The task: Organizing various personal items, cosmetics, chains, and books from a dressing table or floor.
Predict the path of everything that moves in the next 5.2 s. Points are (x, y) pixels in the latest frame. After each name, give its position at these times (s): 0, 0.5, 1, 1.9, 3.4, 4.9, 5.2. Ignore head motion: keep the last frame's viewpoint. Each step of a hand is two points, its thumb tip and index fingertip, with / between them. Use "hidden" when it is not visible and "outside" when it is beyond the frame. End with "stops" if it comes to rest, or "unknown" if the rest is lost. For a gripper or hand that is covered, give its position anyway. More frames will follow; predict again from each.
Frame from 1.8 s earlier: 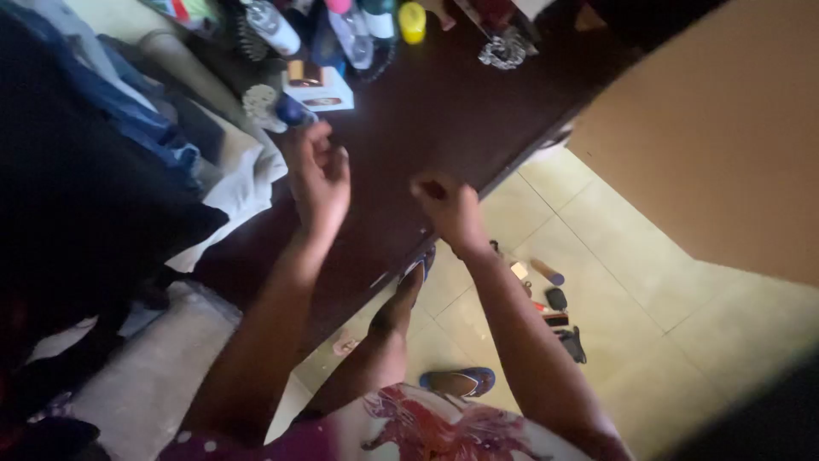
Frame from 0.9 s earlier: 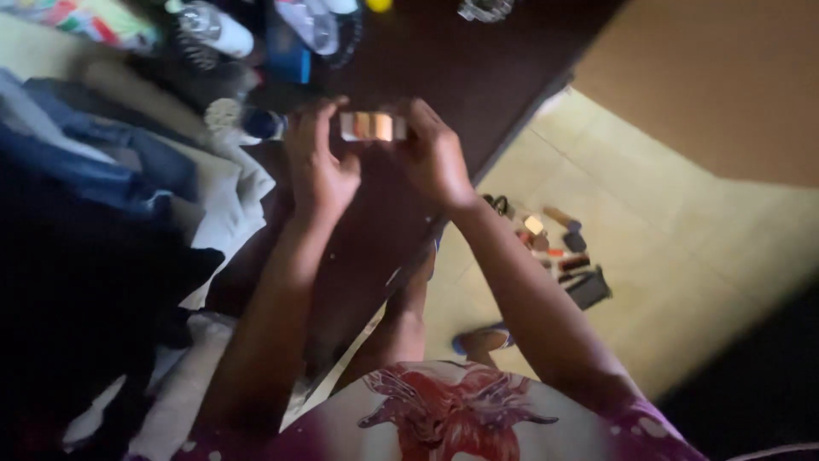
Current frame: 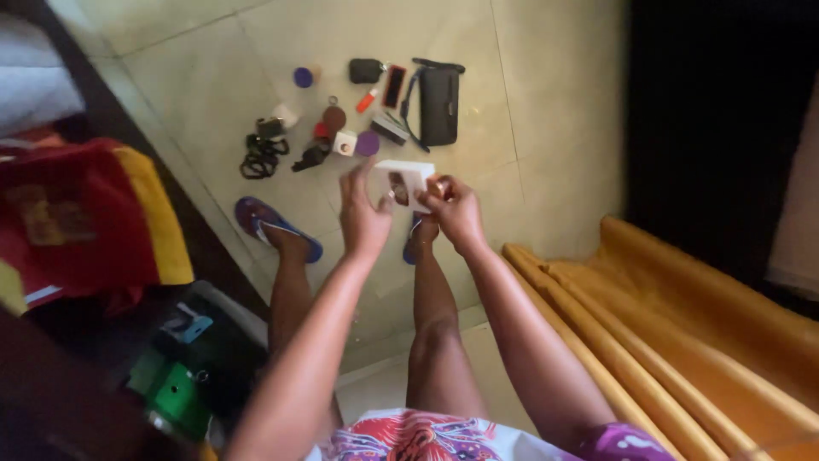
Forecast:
small white box: (404, 184) (437, 114) (426, 108) (417, 152) stops
shiny copper-colored container: (442, 188) (449, 121) (434, 114) (425, 156) stops
small bottle with dark blue cap: outside outside outside outside outside (363, 139) (365, 135)
left hand: (395, 197)/(384, 167) (439, 143)/(437, 125) (433, 144)/(426, 127) (261, 313)/(268, 308) outside (369, 172)/(363, 161) (360, 182)/(358, 172)
right hand: (423, 197)/(428, 189) (440, 125)/(444, 125) (428, 121)/(433, 120) (324, 248)/(323, 246) outside (361, 148)/(359, 131) (365, 146)/(365, 129)

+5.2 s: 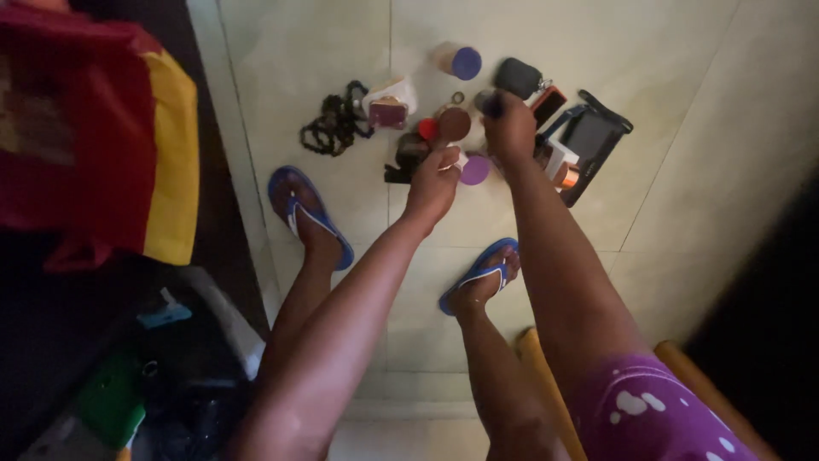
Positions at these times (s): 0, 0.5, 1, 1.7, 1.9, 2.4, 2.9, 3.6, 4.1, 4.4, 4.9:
small bottle with dark blue cap: (490, 104) (500, 118) stops
dark glasses case: hidden hidden hidden hidden hidden hidden (541, 72) (482, 23) (483, 28) (525, 46) (525, 46)
left hand: (453, 169)/(456, 152) (358, 331)/(366, 310) unknown
right hand: (482, 119)/(496, 96) (419, 293)/(440, 270) unknown

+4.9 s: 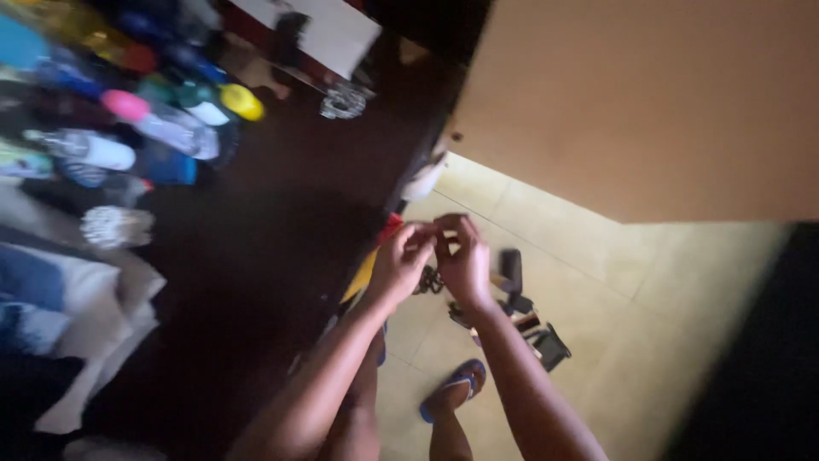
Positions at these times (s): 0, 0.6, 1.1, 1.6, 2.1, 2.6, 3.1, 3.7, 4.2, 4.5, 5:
white envelope: (326, 26) (366, 12) (341, 45) (353, 61) (368, 121) (384, 214) (467, 339) (562, 370) (524, 324) (518, 323) outside
metal nail clipper with key ring: hidden outside (299, 9) (313, 18) (329, 87) (346, 188) (463, 321) (548, 359) (524, 322) (516, 317) (510, 311)
small dark gray cloth with zigzag edge: (289, 35) (334, 33) (306, 51) (312, 62) (329, 128) (323, 210) (439, 342) (533, 369) (513, 330) (503, 323) (499, 324)
left hand: (434, 240)/(436, 231) (356, 76)/(352, 71) (339, 80)/(346, 77) (322, 79)/(298, 54) (328, 130)/(319, 130) (327, 181)/(324, 174) (442, 308)/(438, 298) (525, 346)/(524, 339) (514, 316)/(511, 308) (513, 304)/(510, 298) (500, 304)/(498, 299)
right hand: (438, 234)/(437, 225) (413, 29)/(426, 16) (387, 69)/(391, 55) (400, 99)/(398, 76) (411, 170)/(408, 150) (434, 261)/(430, 246) (507, 391)/(507, 375) (569, 414)/(572, 407) (535, 350)/(538, 347) (531, 341)/(537, 336) (530, 359)/(536, 353)

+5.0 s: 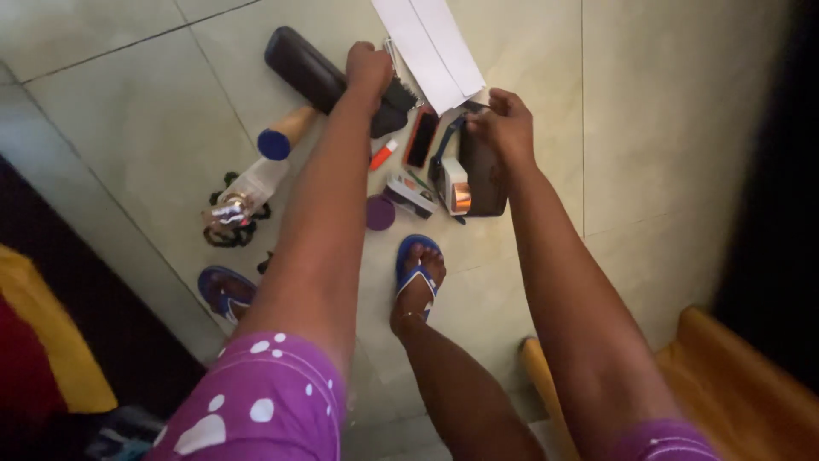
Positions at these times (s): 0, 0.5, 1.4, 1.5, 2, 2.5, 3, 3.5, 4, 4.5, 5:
metal nail clipper with key ring: (390, 58) (409, 42) stops
small dark gray cloth with zigzag edge: (399, 96) (424, 97) stops
left hand: (382, 56)/(378, 49) (284, 380)/(298, 366) unknown
right hand: (482, 112)/(488, 89) (432, 298)/(423, 271) unknown

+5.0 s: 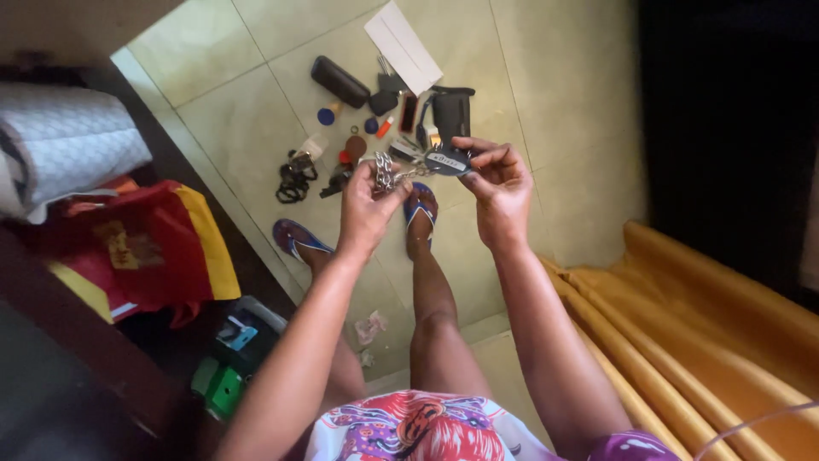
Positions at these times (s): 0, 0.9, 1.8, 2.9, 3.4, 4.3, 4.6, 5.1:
silver chain on a round black tag: (422, 164) outside hidden hidden hidden hidden hidden hidden
left hand: (407, 186)/(396, 170) (195, 336)/(215, 295) unknown

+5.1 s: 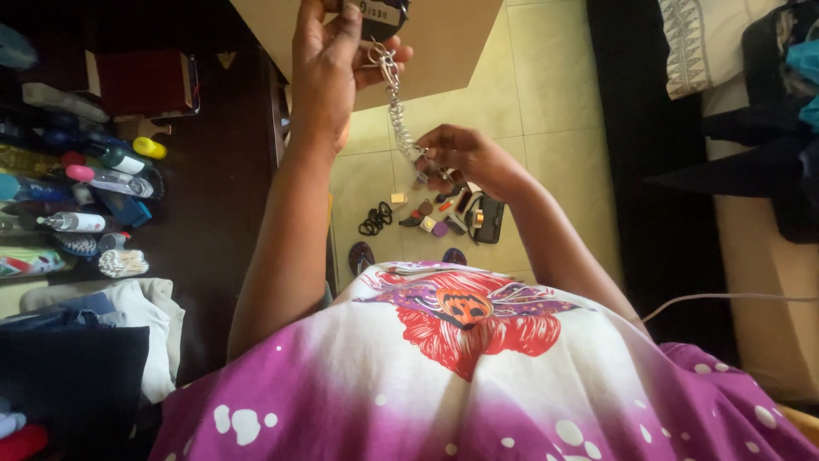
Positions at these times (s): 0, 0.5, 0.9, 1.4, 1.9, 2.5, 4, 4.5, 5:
silver chain on a round black tag: (384, 54) (403, 62) (406, 76) (395, 74) (410, 99) (414, 116) (450, 100) (478, 80) (469, 87)
left hand: (348, 6)/outside (372, 23)/(386, 14) (376, 31)/(387, 26) (374, 44)/(377, 45) (402, 76)/(411, 53) (418, 77)/(418, 78) (398, 97)/(398, 112) (328, 78)/(328, 90) (267, 22)/(278, 33)
right hand: (431, 150)/(421, 148) (435, 120)/(431, 104) (421, 128)/(411, 97) (462, 100)/(458, 95) (459, 101)/(452, 97) (451, 102)/(442, 81) (488, 91)/(486, 74) (524, 77)/(525, 62) (516, 89)/(519, 78)

